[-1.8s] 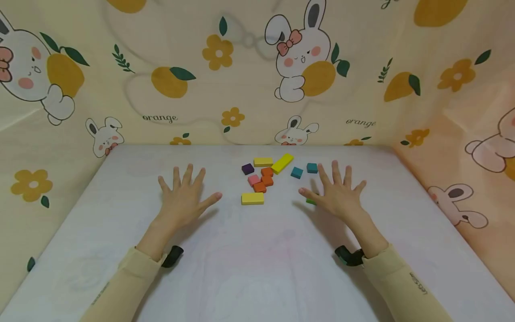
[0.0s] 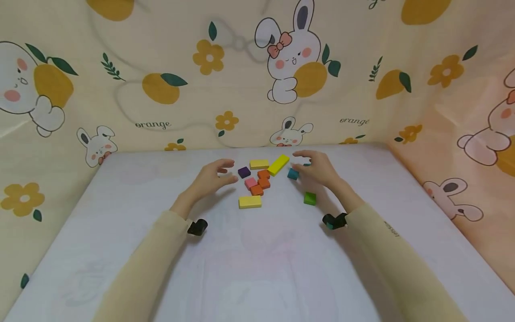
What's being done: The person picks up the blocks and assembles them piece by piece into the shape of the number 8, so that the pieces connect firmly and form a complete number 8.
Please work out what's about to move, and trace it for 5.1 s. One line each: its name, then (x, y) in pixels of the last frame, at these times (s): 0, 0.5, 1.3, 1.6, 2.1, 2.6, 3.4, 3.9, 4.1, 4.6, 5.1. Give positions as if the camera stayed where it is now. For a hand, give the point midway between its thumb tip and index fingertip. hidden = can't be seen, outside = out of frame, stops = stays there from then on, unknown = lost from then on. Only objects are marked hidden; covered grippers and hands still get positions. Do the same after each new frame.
purple square block: (244, 173) (244, 173) (245, 172) (244, 173) (239, 177) (234, 202) (232, 213) stops
left hand: (241, 170) (242, 169) (248, 171) (247, 171) (241, 176) (235, 201) (235, 213) stops
right hand: (297, 161) (293, 159) (290, 157) (291, 157) (287, 159) (286, 160) (284, 162) (285, 163) (285, 164) (287, 165) (288, 167)

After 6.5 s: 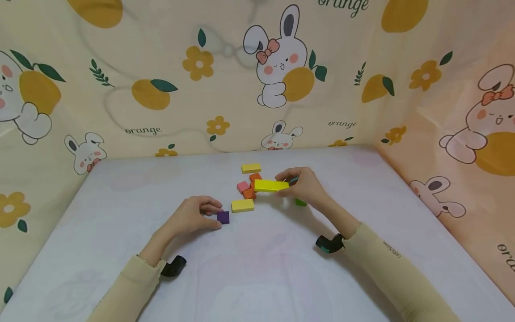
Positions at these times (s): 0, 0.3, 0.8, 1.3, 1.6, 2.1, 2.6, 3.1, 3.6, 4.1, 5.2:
long bright yellow block: (271, 186) (260, 203) (249, 221) (246, 226) stops
right hand: (281, 187) (270, 203) (258, 219) (257, 221) (257, 221) (257, 222) (258, 222) stops

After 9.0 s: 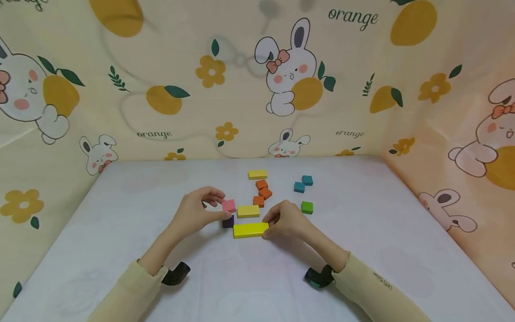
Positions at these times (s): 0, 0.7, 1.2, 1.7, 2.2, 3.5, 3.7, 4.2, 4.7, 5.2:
pink square block: (229, 206) (226, 238) (227, 245) stops
left hand: (233, 206) (230, 238) (232, 241) stops
right hand: (268, 229) (268, 229) (268, 229) (268, 229) (267, 229) (268, 229) (268, 228) (273, 220) (315, 205) (318, 203)

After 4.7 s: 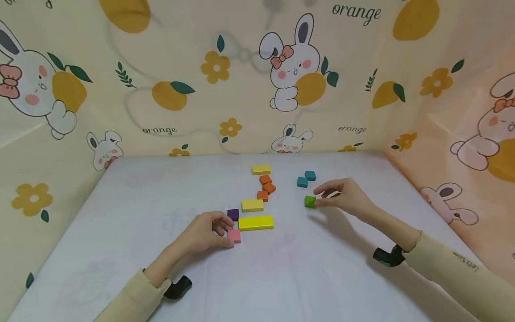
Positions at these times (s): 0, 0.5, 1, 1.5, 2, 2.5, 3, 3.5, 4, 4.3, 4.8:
green square block: (310, 202) (310, 202) (310, 202) (310, 202) (309, 201) (290, 194) (278, 197) (275, 204) (277, 210) stops
right hand: (318, 199) (322, 198) (317, 200) (316, 201) (316, 200) (296, 194) (284, 197) (282, 202) (285, 207) stops

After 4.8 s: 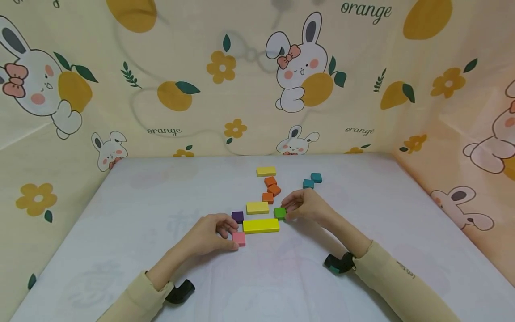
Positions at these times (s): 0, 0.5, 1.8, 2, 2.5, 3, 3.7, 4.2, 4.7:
right hand: (288, 212) (288, 211) (306, 188) (319, 174) (329, 173) (328, 177) (325, 177) (326, 176) (332, 177)

